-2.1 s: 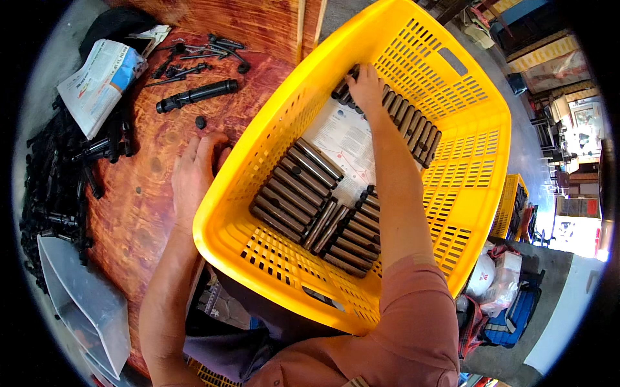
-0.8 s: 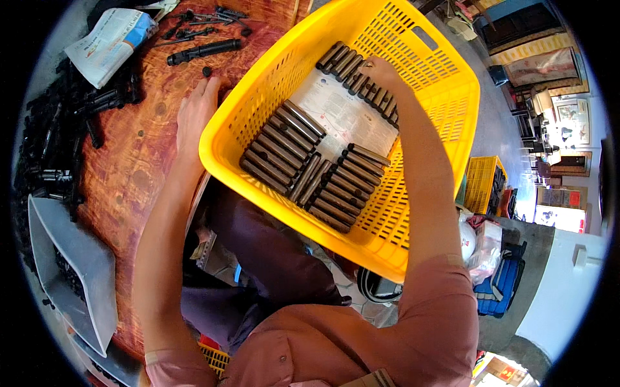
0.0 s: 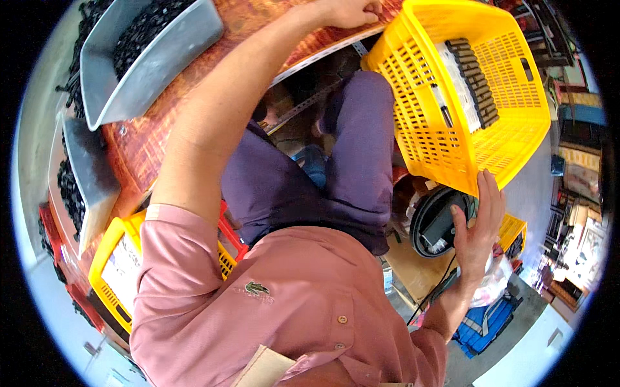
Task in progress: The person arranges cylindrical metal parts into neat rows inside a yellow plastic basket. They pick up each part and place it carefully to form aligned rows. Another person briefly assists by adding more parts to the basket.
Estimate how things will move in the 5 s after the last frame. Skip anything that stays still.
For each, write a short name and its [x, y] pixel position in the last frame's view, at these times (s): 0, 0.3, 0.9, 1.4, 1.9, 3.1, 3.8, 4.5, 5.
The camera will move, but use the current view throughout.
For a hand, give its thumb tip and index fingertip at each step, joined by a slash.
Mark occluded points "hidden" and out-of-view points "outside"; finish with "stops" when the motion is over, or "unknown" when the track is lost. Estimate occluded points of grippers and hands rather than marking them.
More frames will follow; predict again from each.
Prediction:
left hand: [377, 18]/[378, 12] [361, 29]/[363, 22] [350, 20]/[348, 14] [348, 16]/[344, 14] [346, 10]/[343, 7] outside outside outside outside
right hand: [460, 207]/[482, 176] [449, 202]/[469, 176] [441, 203]/[460, 182] [449, 187]/[477, 167] [445, 178]/[476, 158] [502, 118]/[503, 112] [446, 61]/[458, 54] [447, 67]/[458, 57] [411, 77]/[420, 75]

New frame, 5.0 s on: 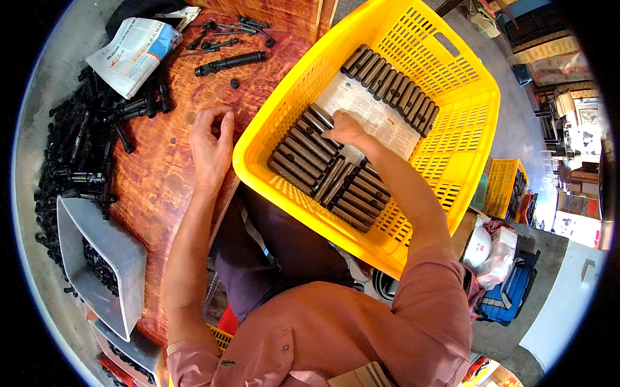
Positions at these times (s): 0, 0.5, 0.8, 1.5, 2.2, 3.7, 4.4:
metal cylinder with black ends: [324, 117] [327, 119] [338, 106] [326, 91] stops
metal cylinder with black ends: [318, 124] [321, 124] [348, 104] [333, 102] [339, 92] stops
metal cylinder with black ends: [314, 135] [314, 135] [314, 135] [314, 135] [314, 135] [314, 135] [345, 98]
metal cylinder with black ends: [310, 144] [310, 144] [310, 144] [310, 144] [310, 144] [355, 109] [353, 101]
right hand: [324, 135]/[334, 121] [323, 136]/[336, 131] [335, 106]/[339, 112] [321, 111]/[331, 113] [327, 99]/[346, 85] [349, 105]/[368, 106] [339, 112]/[353, 101]

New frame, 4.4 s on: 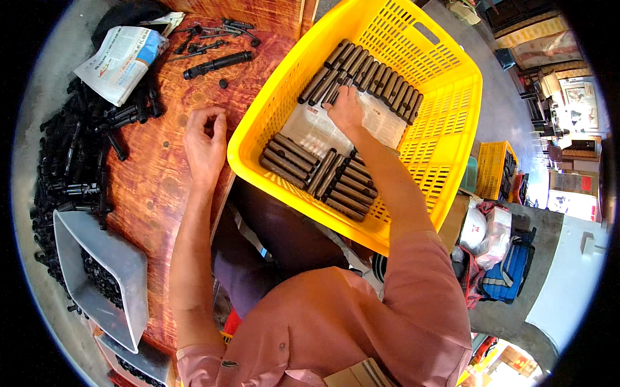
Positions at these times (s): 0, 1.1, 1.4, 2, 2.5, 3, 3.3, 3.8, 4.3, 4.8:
metal cylinder with black ends: hidden [368, 123] [344, 105] [342, 104] [346, 100] hidden hidden hidden [347, 100] [347, 100]
metal cylinder with black ends: hidden [372, 131] [351, 110] stops
right hand: [326, 106]/[338, 94] [368, 140]/[359, 126] [350, 124]/[339, 111] [335, 124]/[350, 110] [334, 124]/[347, 107] [303, 105]/[318, 84] [311, 95]/[329, 76] [329, 95]/[351, 77] [357, 138]/[364, 119] [371, 170]/[367, 149]

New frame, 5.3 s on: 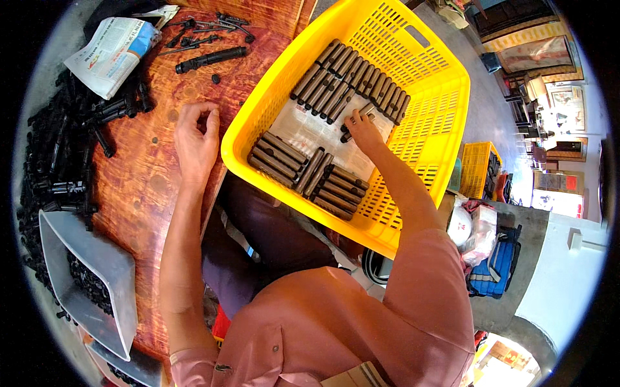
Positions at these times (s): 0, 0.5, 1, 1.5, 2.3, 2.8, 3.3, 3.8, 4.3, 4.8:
metal cylinder with black ends: [357, 129] [359, 127] [354, 117] stops
metal cylinder with black ends: [350, 177] [350, 177] [350, 177] [349, 172] [362, 122] stops
metal cylinder with black ends: [346, 185] [346, 185] [346, 185] [346, 180] [364, 132] stops
metal cylinder with black ends: [342, 193] [342, 193] [342, 193] [342, 193] hidden hidden [340, 191] [353, 174] [374, 147] [375, 138]
metal cylinder with black ends: [337, 201] [337, 201] [337, 201] [337, 201] hidden hidden [337, 197] [354, 178] [383, 147] [381, 142]
right hand: [357, 132]/[350, 117] [357, 122]/[369, 116] [356, 121]/[365, 118] [350, 182]/[344, 161] [367, 125]/[375, 128] [370, 124]/[375, 120] [337, 199]/[337, 184] [350, 187]/[349, 181] [374, 161]/[375, 149] [374, 151]/[382, 135]

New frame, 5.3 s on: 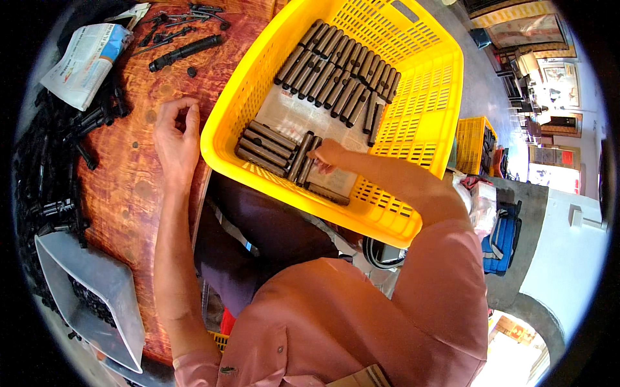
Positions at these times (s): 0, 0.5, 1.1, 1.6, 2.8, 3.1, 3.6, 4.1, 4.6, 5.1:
metal cylinder with black ends: [309, 161] [326, 141] [363, 116] stops
metal cylinder with black ends: [327, 193] [327, 193] [327, 193] [327, 193] [326, 176] [363, 124] [360, 128] [353, 120] [354, 129] [357, 122]
right hand: [309, 153]/[318, 161] [326, 131]/[331, 136] [366, 110]/[378, 108] [365, 138]/[373, 109] [336, 177]/[342, 171] [359, 120]/[364, 130] [354, 122]/[361, 132] [358, 130]/[348, 114] [361, 132]/[356, 117] [351, 142]/[360, 110]

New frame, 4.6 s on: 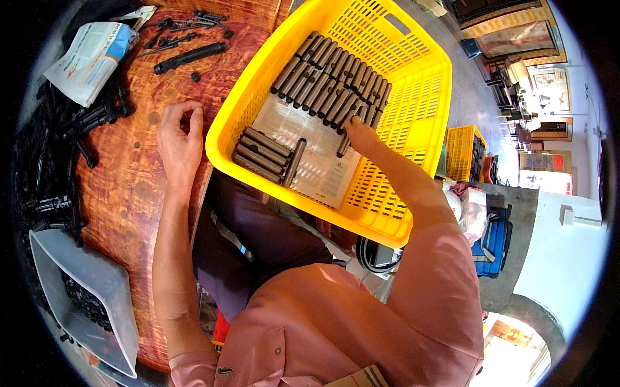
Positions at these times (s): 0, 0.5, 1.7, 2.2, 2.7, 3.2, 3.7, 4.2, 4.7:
metal cylinder with black ends: [349, 137] [351, 131] [338, 152] [339, 169] stops
right hand: [354, 141]/[349, 127] [344, 151]/[354, 120] [345, 157]/[344, 141] [359, 126]/[368, 118] [348, 137]/[350, 137] [318, 137]/[323, 124] [306, 125]/[307, 110] [337, 87]/[354, 78] [329, 83]/[344, 71]

